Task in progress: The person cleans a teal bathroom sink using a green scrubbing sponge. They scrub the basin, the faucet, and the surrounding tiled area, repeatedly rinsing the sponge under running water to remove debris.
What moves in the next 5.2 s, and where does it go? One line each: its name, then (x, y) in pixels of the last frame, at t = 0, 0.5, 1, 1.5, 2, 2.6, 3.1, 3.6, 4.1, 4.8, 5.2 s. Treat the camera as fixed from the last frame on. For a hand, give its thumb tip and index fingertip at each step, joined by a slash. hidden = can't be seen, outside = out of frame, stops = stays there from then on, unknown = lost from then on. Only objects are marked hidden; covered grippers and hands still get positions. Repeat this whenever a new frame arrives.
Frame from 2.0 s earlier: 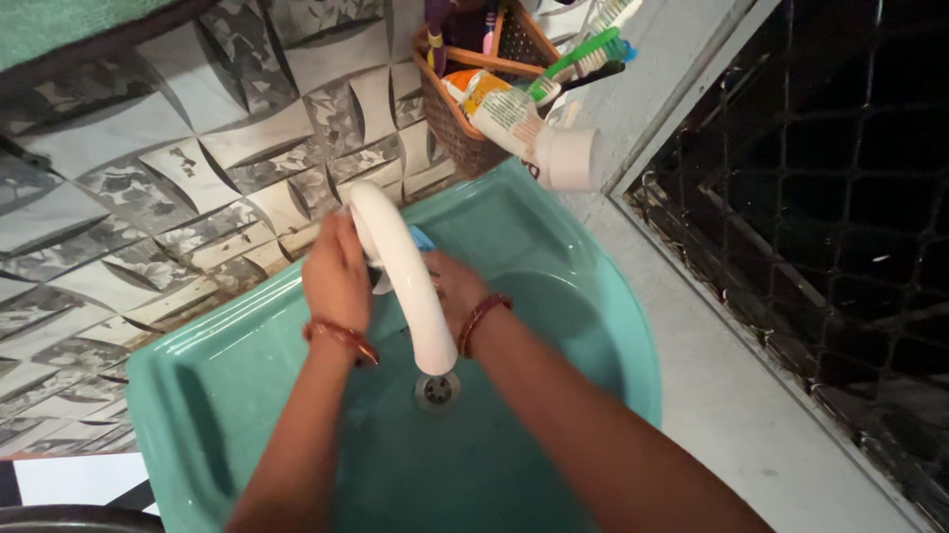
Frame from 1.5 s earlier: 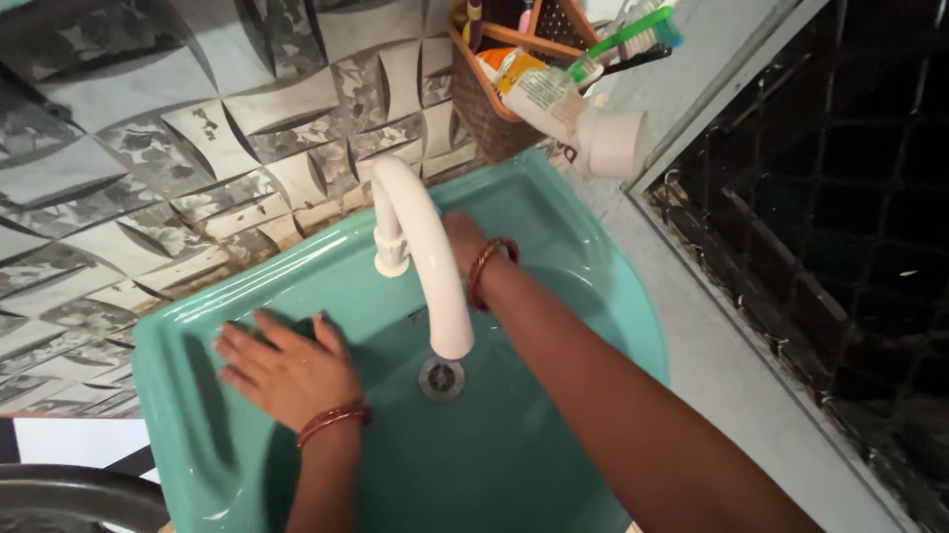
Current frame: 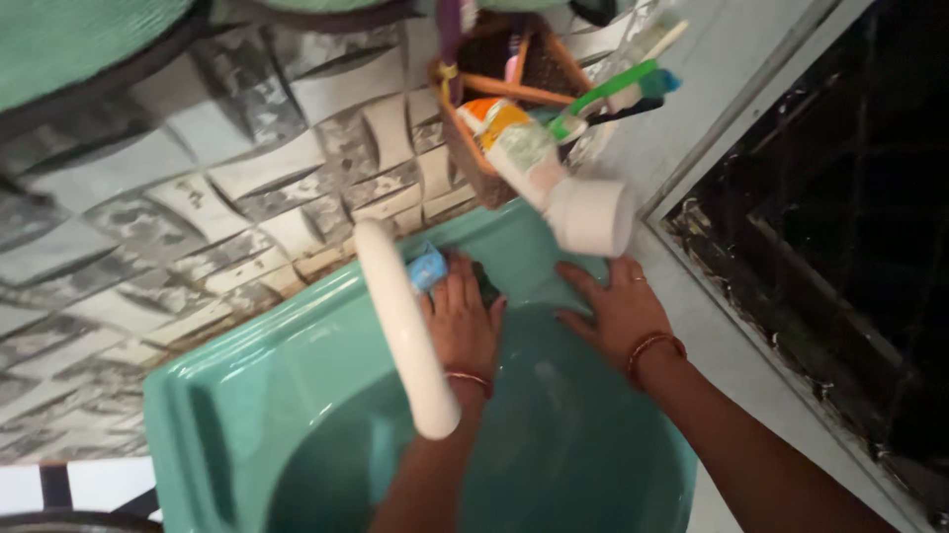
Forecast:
green scrubbing sponge: (483, 284) (544, 245) (613, 202) (628, 205) (640, 207) (588, 203) (641, 361) (709, 440) hidden hidden hidden
left hand: (503, 300)/(461, 261) (545, 255)/(535, 229) (577, 237)/(573, 225) (580, 231)/(594, 216) (579, 232)/(583, 213) (556, 255)/(537, 210) (561, 343)/(582, 317) (657, 443)/(665, 382) outside outside outside
right hand: (564, 314)/(565, 265) (583, 266)/(600, 226) (605, 241)/(597, 221) (605, 240)/(593, 225) (599, 237)/(592, 223) (595, 243)/(593, 226) (657, 357)/(671, 315) (686, 399)/(667, 372) (615, 458)/(632, 418) outside outside

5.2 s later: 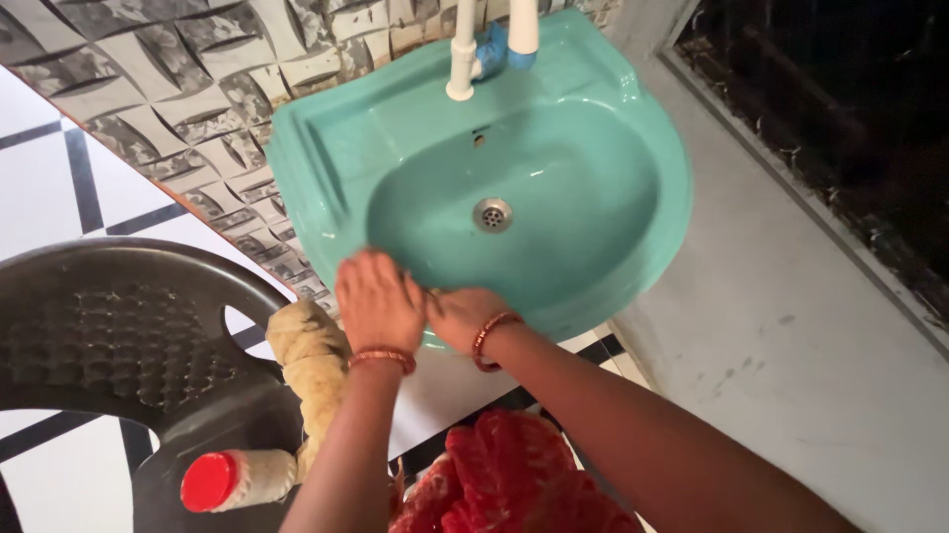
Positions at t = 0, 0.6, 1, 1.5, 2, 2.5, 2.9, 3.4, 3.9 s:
green scrubbing sponge: hidden (307, 148) (305, 111) (381, 177) (497, 257) (546, 199) stops
blue tap handle: (491, 52) (491, 52) (491, 52) (491, 52) (491, 52) (489, 51) (520, 36) (520, 36) hidden
left hand: (409, 274)/(385, 260) (317, 163)/(304, 162) (299, 133)/(285, 113) (363, 242)/(347, 201) (462, 299)/(444, 296) (524, 219)/(520, 220) (530, 117)/(536, 125) (487, 97)/(485, 111) (516, 74)/(534, 67)
right hand: (433, 307)/(437, 306) (351, 291)/(355, 235) (342, 300)/(352, 234) (440, 336)/(419, 318) (578, 245)/(563, 218) (478, 59)/(481, 16) (532, 62)/(516, 63) (501, 76)/(473, 104) outside

